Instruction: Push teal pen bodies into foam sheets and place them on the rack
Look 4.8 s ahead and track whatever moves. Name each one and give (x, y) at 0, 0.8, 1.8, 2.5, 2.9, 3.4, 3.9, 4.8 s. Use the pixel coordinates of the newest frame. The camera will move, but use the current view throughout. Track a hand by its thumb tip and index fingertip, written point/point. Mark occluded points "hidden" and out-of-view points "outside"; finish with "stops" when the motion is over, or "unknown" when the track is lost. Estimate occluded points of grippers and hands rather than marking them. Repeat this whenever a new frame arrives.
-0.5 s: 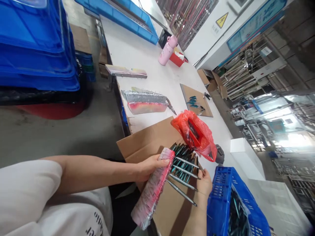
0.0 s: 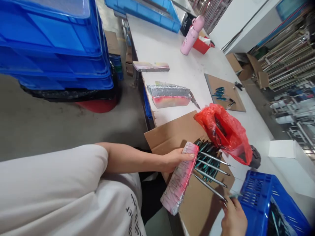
teal pen body: hidden (201, 195) (201, 196) (204, 202) (201, 200) (199, 199) (205, 206) (207, 204)

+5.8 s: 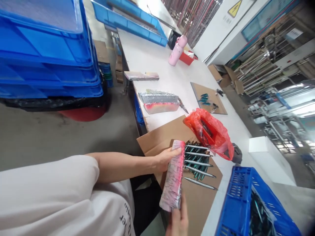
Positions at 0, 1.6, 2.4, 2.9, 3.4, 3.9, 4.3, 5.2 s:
pink and silver foam sheet with pens: (173, 176) (172, 160) stops
teal pen body: (200, 172) (196, 161) (196, 164) (197, 164) (197, 164) (196, 165) (197, 165) (198, 158)
teal pen body: (201, 184) (196, 171) (195, 173) (195, 173) (195, 174) (194, 174) (194, 174) (197, 167)
teal pen body: hidden (201, 198) (189, 182) (189, 182) (193, 186) (195, 187) (195, 187) (197, 179)
right hand: (178, 207)/(182, 194) (202, 199)/(203, 195) (188, 182)/(189, 177) (187, 182)/(189, 177) (187, 183)/(194, 179) (186, 183)/(192, 179) (185, 181)/(193, 179) (196, 190)/(202, 186)

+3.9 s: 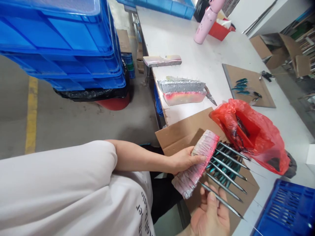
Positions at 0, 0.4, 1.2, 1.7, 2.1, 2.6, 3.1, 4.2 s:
teal pen body: (228, 177) (230, 178) (231, 167) (230, 167) (230, 172) (230, 173) (229, 173) (227, 174)
teal pen body: (224, 187) (225, 189) (230, 180) (228, 179) (228, 184) (227, 185) (226, 184) (224, 186)
teal pen body: (222, 201) (222, 201) (226, 191) (223, 189) (224, 194) (222, 194) (221, 193) (219, 194)
teal pen body: hidden hidden hidden hidden outside (214, 201) (212, 198) (217, 207)
left hand: (207, 159)/(204, 156) (206, 158)/(205, 156) (204, 153)/(204, 154) (203, 152)/(205, 152) (205, 156)/(205, 154) stops
right hand: (211, 193)/(218, 189) (209, 191)/(219, 189) (224, 205)/(231, 200) (231, 187)/(232, 182) (242, 226)/(244, 220) (210, 199)/(212, 193) (208, 196)/(208, 189) (207, 198)/(212, 193)

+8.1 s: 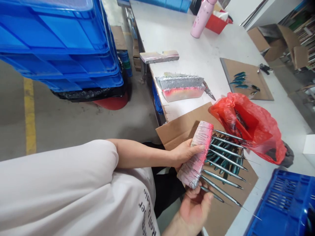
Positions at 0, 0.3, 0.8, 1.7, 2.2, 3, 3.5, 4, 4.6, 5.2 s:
teal pen body: (213, 195) (213, 195) (217, 201) (210, 193) (214, 196) (209, 190) (210, 191) stops
right hand: (210, 193)/(208, 187) (209, 194)/(209, 189) (208, 195)/(208, 192) (205, 192)/(204, 193) (207, 193)/(205, 190) (207, 189)/(205, 188) (207, 189)/(205, 186) (208, 190)/(206, 186) (207, 190)/(206, 187) (207, 191)/(205, 189)

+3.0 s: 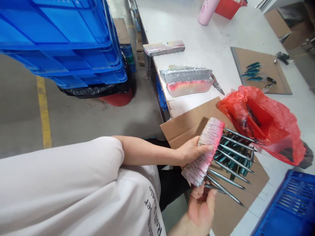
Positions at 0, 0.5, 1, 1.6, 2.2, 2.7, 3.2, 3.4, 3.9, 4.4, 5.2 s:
teal pen body: (215, 189) (216, 190) (217, 191) (216, 191) (217, 192) (220, 197) (219, 198) (214, 193) (212, 190) (212, 190) (215, 194)
right hand: (213, 188)/(211, 187) (213, 188)/(211, 185) (214, 189)/(212, 185) (214, 189)/(212, 186) (213, 190)/(211, 188) (212, 193)/(210, 191) (211, 195)/(210, 191) (212, 192)/(209, 188) (211, 190)/(210, 185) (210, 189)/(210, 184) (212, 192)/(211, 188)

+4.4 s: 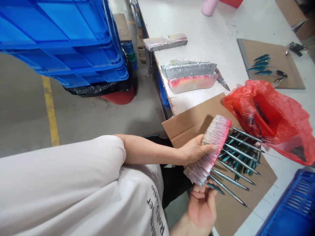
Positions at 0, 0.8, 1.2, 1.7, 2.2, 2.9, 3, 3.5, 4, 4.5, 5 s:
teal pen body: (241, 162) (241, 162) (241, 166) (241, 165) (242, 166) (243, 166) (244, 165) (241, 171) (238, 171) (242, 166) (251, 165)
teal pen body: (237, 172) (237, 173) (236, 175) (236, 174) (236, 175) (237, 175) (239, 176) (237, 181) (234, 180) (237, 176) (252, 176)
teal pen body: (230, 180) (230, 180) (229, 182) (230, 181) (229, 181) (230, 182) (231, 181) (235, 193) (232, 190) (237, 187) (252, 189)
teal pen body: (228, 191) (228, 191) (226, 191) (226, 191) (225, 191) (226, 191) (227, 192) (233, 201) (230, 200) (237, 197) (250, 198)
teal pen body: (216, 189) (219, 193) (224, 199) (219, 192) (222, 196) (224, 199) (224, 198) (227, 196) (225, 196) (231, 193) (250, 200)
left hand: (219, 147)/(214, 144) (219, 148)/(214, 144) (219, 150)/(214, 144) (219, 150)/(214, 144) (220, 150)/(214, 144) (218, 147)/(214, 144) (217, 146)/(215, 143) (217, 145)/(216, 142) (215, 145)/(214, 142) (214, 141)/(213, 139) (218, 144)/(218, 140)
right hand: (214, 189)/(213, 184) (215, 192)/(215, 187) (216, 194)/(214, 190) (216, 192)/(214, 186) (215, 192)/(215, 187) (212, 190)/(212, 187) (213, 191)/(211, 187) (222, 189)/(219, 180) (221, 182)/(213, 179) (226, 186)/(224, 175) (223, 190)/(223, 177)

